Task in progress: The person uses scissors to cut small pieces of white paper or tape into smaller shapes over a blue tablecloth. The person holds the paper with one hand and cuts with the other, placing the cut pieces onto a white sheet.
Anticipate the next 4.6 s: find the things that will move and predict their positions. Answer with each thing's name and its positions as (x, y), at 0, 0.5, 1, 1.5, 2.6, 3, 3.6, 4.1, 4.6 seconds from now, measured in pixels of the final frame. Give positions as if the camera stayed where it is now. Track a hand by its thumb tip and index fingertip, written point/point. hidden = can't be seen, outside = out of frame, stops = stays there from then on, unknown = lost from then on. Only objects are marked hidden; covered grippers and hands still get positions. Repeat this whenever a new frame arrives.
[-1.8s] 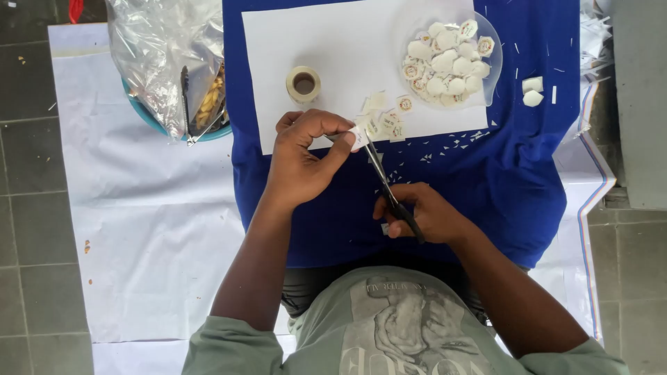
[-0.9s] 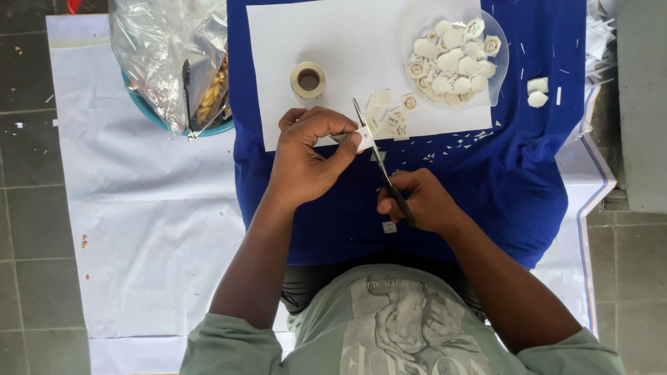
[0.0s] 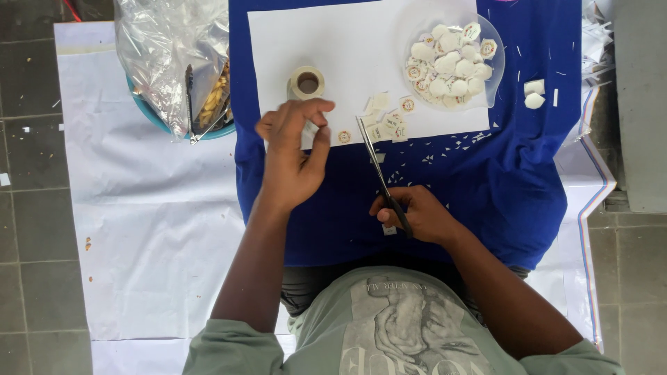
black-handled scissors: (382, 182) (385, 183) (384, 200) (377, 190) (376, 186) (380, 178) (420, 110) (437, 105) (393, 174)
white strip of printed labels: (310, 133) (309, 111) (341, 134) (349, 139) (352, 140) (348, 138) (360, 144) (366, 138) (350, 120)
left hand: (322, 132)/(334, 110) (288, 135)/(305, 129) (325, 134)/(328, 133) (343, 139)/(340, 124) (342, 142)/(345, 124) (340, 135)/(339, 122) (358, 145)/(358, 128) (357, 139)/(354, 135) (339, 121)/(339, 133)
right hand: (374, 214)/(373, 214) (376, 215)/(375, 217) (380, 245)/(374, 229) (374, 227)/(371, 219) (374, 222)/(369, 218) (369, 206)/(372, 211) (367, 151)/(373, 148) (380, 140)/(382, 141) (377, 216)/(377, 200)

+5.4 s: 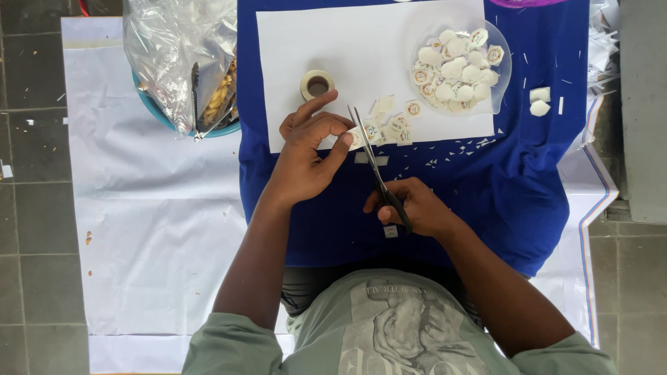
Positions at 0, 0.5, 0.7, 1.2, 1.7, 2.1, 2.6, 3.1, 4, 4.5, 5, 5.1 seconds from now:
white strip of printed labels: (357, 136) (356, 137) (356, 137) (357, 138) (355, 136) (346, 129) (348, 122) stops
left hand: (349, 136)/(350, 146) (351, 135)/(349, 146) (351, 137)/(349, 148) (351, 138)/(349, 149) (352, 133)/(351, 143) (336, 119)/(346, 128) (345, 130)/(347, 114) (341, 122)/(344, 113) (351, 131)/(339, 104) (351, 129)/(344, 102) (355, 134)/(348, 112) (355, 134)/(348, 112)
right hand: (375, 214)/(370, 211) (373, 217)/(368, 210) (372, 217)/(368, 210) (375, 216)/(370, 211) (369, 204)/(375, 211) (372, 213)/(371, 215) (370, 221)/(368, 220) (367, 214)/(367, 215) (362, 212)/(374, 227) (370, 214)/(374, 223) (373, 208)/(371, 214) (372, 208)/(371, 212)

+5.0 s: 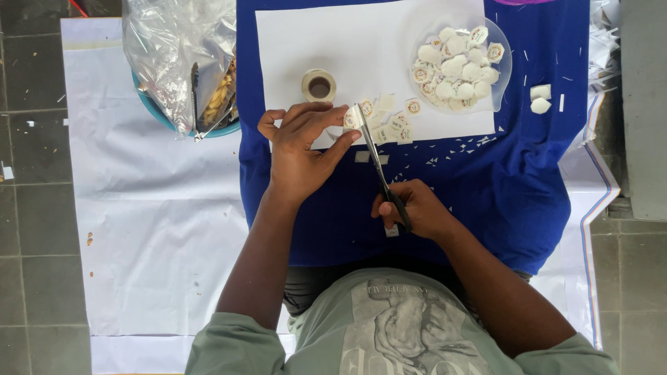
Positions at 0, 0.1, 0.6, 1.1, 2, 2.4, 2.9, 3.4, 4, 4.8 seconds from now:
black-handled scissors: (380, 175) (380, 175) (381, 175) (381, 176) (387, 174) (394, 181) (394, 185) (393, 185) (386, 193) (379, 189)
white strip of printed labels: (352, 118) (352, 118) (351, 121) (352, 123) (343, 124) (335, 132) (339, 119) (348, 119) (338, 129) (336, 128)
left hand: (355, 132)/(347, 110) (355, 132)/(347, 110) (355, 135)/(351, 115) (355, 137)/(351, 115) (345, 136)/(342, 113) (338, 142)/(341, 123) (349, 163)/(344, 131) (348, 145)/(349, 136) (334, 135)/(345, 122) (340, 129)/(345, 118)
right hand: (373, 206)/(372, 212) (372, 206)/(371, 211) (374, 209)/(374, 212) (373, 208)/(375, 215) (375, 202)/(382, 215) (382, 206)/(385, 216) (383, 207)/(389, 221) (383, 207)/(387, 220) (378, 227)/(380, 224) (374, 224)/(374, 223)

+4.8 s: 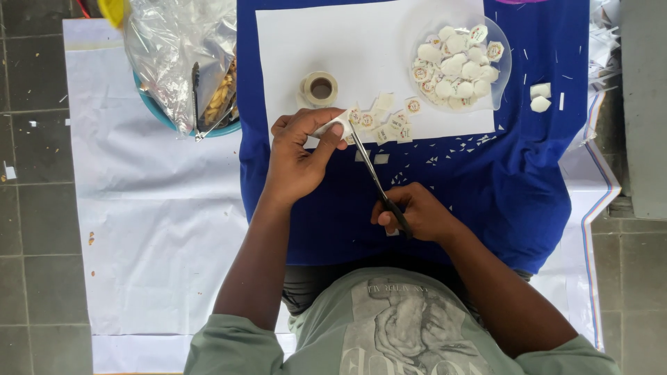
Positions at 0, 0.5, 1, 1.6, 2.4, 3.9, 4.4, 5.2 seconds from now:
black-handled scissors: (379, 187) (381, 186) (382, 187) (382, 185) (382, 191) (378, 188) (377, 188) (392, 181)
white strip of printed labels: (336, 126) (339, 127) (340, 128) (342, 129) (338, 116) (341, 126) (333, 134) (324, 145)
left hand: (340, 128)/(344, 116) (345, 127)/(349, 115) (344, 128)/(351, 114) (348, 132)/(353, 108) (323, 127)/(335, 85) (330, 135)/(342, 86) (330, 138)/(329, 77) (322, 152)/(317, 83)
right hand: (374, 222)/(374, 222) (374, 219)/(375, 220) (375, 219)/(386, 227) (375, 216)/(380, 223) (376, 223)/(379, 225) (368, 219)/(385, 227) (369, 216)/(384, 225) (372, 204)/(378, 205)

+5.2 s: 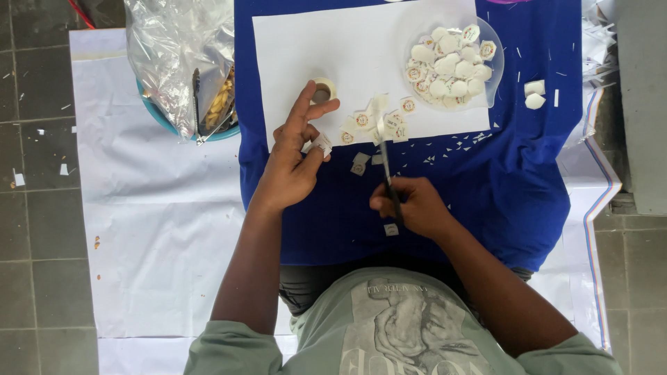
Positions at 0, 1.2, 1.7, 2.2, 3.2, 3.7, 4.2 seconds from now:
black-handled scissors: (389, 180) (424, 104) (427, 158) (444, 152) (437, 188) (430, 185) (423, 185)
small white label piece: hidden (366, 128) (382, 160) (401, 138) (408, 134) stops
left hand: (318, 152)/(310, 84) (326, 164)/(344, 123) (381, 162)/(379, 152) (399, 140)/(397, 138) (413, 134)/(410, 132) (404, 137)/(402, 125) (398, 140)/(394, 135)
right hand: (369, 203)/(375, 204) (365, 141)/(373, 121) (380, 174)/(386, 150) (404, 198)/(411, 180) (423, 230)/(436, 226) (419, 231)/(415, 214) (403, 226)/(402, 209)

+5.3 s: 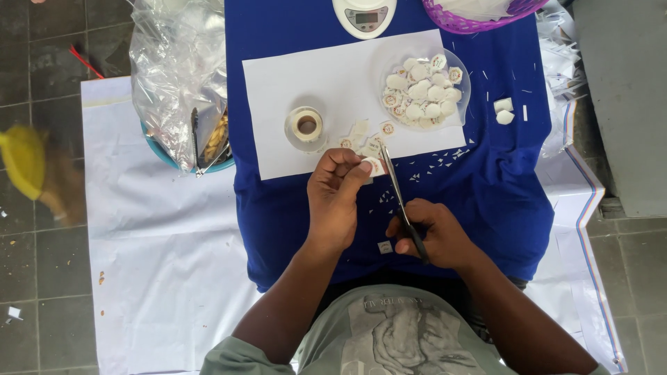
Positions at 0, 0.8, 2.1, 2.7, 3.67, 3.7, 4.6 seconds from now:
black-handled scissors: (401, 206) (397, 202) (392, 212) (401, 204) (422, 210) stops
left hand: (366, 163)/(358, 161) (379, 161)/(363, 144) (373, 166)/(366, 163) (368, 165)/(365, 153) (428, 106)/(419, 102) (427, 108)/(419, 107) (381, 159)/(381, 154)
right hand: (389, 250)/(390, 234) (382, 241)/(386, 240) (377, 244)/(375, 242) (383, 235)/(383, 236) (406, 229)/(414, 231) (408, 228)/(414, 230) (404, 221)/(410, 225)

